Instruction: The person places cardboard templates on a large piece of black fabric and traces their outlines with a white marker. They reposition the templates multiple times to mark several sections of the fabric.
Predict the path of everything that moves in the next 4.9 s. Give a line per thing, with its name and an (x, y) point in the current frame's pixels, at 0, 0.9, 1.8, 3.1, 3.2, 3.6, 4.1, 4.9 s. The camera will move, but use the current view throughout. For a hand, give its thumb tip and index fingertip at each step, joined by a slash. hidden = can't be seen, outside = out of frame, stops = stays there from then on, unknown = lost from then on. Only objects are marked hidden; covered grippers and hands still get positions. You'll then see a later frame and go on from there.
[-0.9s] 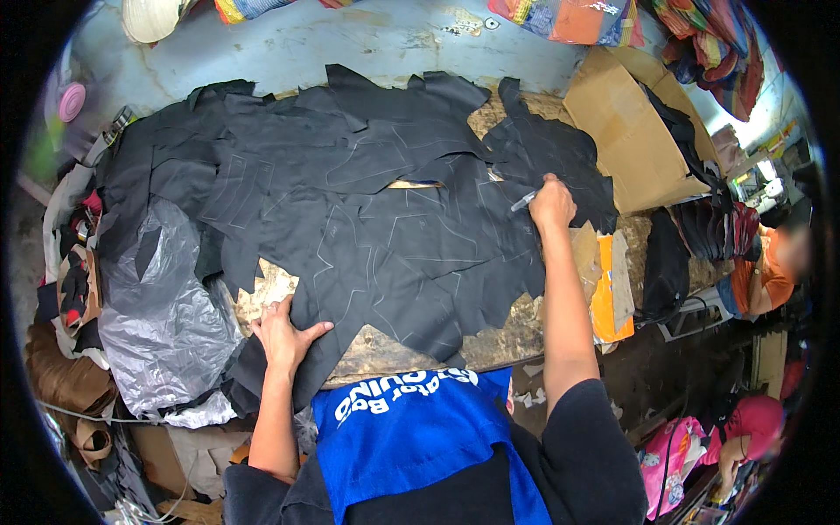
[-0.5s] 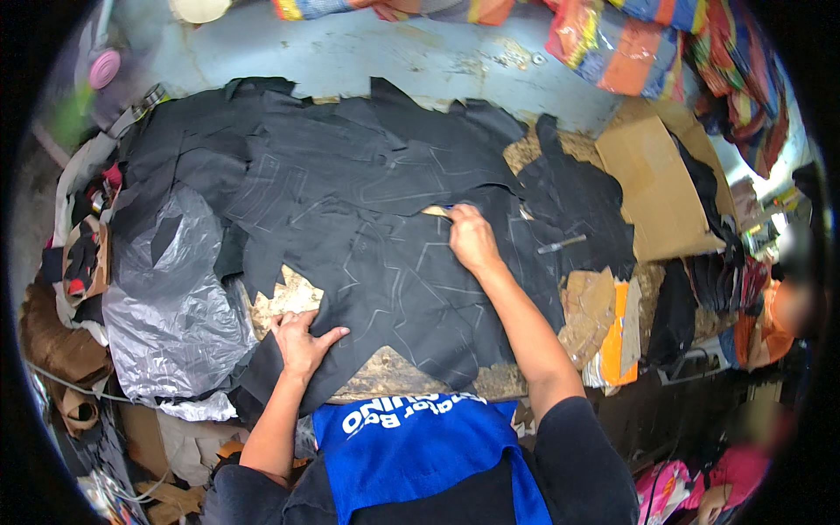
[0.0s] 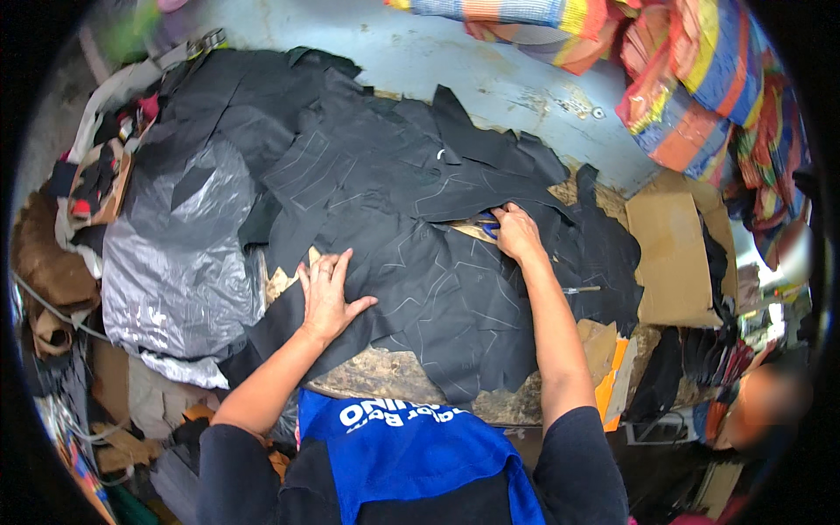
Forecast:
blue-handled scissors: (483, 226) (491, 250) (391, 362) (516, 326) (523, 330) stops
plain black fabric offcut: (291, 328) (286, 332) (292, 333) (203, 256) (216, 217) (226, 218) stops
smaller black fabric piece with traced outlines: (427, 304) (427, 304) (427, 304) (427, 304) (427, 304) (419, 302) (521, 304) (474, 327)
left hand: (376, 307)/(354, 264) (356, 348)/(358, 343) (359, 342)/(358, 341) (115, 222)/(122, 212) (120, 201)/(114, 202) (249, 252)/(220, 228) (246, 252)/(220, 229) (412, 322)/(411, 275)
right hand: (503, 228)/(495, 212) (501, 282)/(504, 280) (376, 378)/(394, 394) (496, 345)/(518, 352) (510, 348)/(531, 352) (434, 345)/(455, 335) (533, 283)/(525, 265) (532, 312)/(529, 290)

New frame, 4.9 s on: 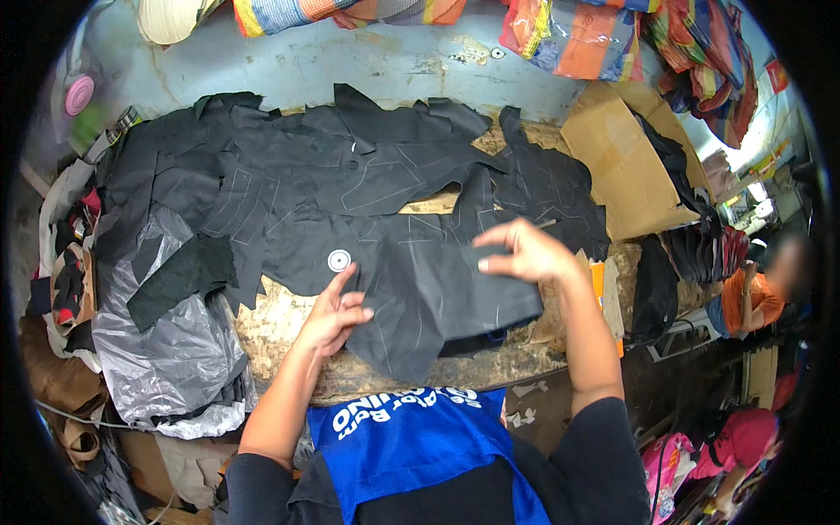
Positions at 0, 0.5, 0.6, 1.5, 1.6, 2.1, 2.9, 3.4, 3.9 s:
blue-handled scissors: (491, 287) (491, 287) (491, 287) (494, 292) (495, 294) (474, 337) (387, 337) stops
smaller black fabric piece with traced outlines: (433, 299) (531, 154) (535, 167) (545, 180) stops
large black traced fabric with round white sticker: (407, 234) (407, 234) (407, 234) (394, 279) (398, 284) (387, 285) (401, 277) (396, 271) (396, 257)
left hand: (370, 313)/(360, 270) (361, 207)/(347, 161) (358, 269)/(354, 209) (282, 310)/(272, 291) (266, 335)/(254, 316) (181, 306)/(155, 290) (401, 367)/(397, 342) (472, 300)/(457, 294) (441, 273)/(443, 272)
right hand: (479, 267)/(472, 247) (579, 179)/(588, 171) (565, 208)/(581, 202) (505, 317)/(513, 298) (507, 321)/(515, 300) (484, 354)/(485, 338) (513, 284)/(530, 276) (503, 285)/(507, 279) (439, 300)/(440, 298)

